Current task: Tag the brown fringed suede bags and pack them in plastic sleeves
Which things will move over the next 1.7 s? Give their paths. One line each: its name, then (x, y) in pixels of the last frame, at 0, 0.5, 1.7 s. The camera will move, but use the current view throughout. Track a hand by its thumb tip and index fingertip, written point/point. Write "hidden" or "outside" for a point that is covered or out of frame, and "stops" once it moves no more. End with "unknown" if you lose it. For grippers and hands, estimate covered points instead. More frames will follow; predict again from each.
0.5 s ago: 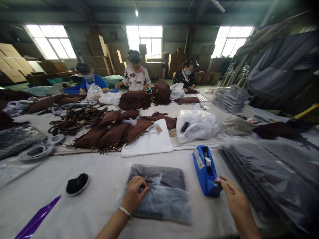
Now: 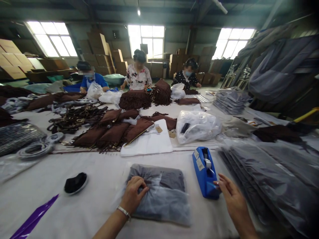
left hand: (148, 188)/(145, 190) (147, 190)/(144, 190) (131, 190)/(128, 192)

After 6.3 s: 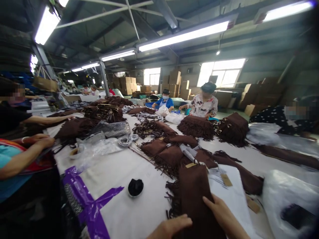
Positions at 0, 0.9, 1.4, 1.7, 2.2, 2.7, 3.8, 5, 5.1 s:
brown fringed suede bag with tag: (195, 202) outside outside outside outside outside outside outside outside
right hand: (203, 195)/(199, 194) outside outside outside (178, 236)/(176, 231) (168, 217)/(165, 210) outside/(163, 230) outside outside

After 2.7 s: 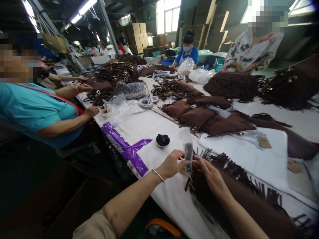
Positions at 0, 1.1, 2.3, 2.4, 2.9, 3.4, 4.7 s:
brown fringed suede bag with tag: (237, 201) (248, 210) (247, 208) (248, 208) (250, 211) (252, 216) (255, 223)
left hand: (189, 163)/(189, 159) (189, 172)/(188, 170) (202, 164)/(201, 164) (203, 164)/(197, 161) (184, 160)/(185, 156) (198, 160)/(195, 146) (194, 226)/(193, 218)
right hand: (198, 162)/(193, 157) (195, 182)/(194, 170) (203, 180)/(202, 181) (205, 182)/(204, 178) (211, 186)/(211, 187) (202, 192)/(199, 179) (216, 209)/(215, 191)

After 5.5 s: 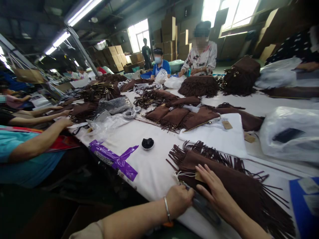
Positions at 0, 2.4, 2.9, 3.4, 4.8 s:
brown fringed suede bag with tag: (227, 187) (214, 191) (215, 190) (211, 189) (209, 181)
left hand: (193, 202)/(191, 197) (235, 230)/(250, 208) outside outside (208, 155)/(212, 161)
right hand: (198, 186)/(196, 169) outside/(293, 234) outside/(266, 229) unknown

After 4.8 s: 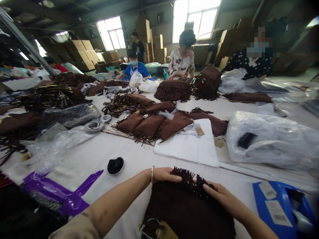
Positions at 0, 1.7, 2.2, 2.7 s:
brown fringed suede bag with tag: (187, 207) hidden hidden (166, 186)
translucent plastic sleeve: hidden (184, 144) (188, 145) (193, 147)
left hand: (182, 182)/(187, 185) (171, 157)/(178, 154) unknown

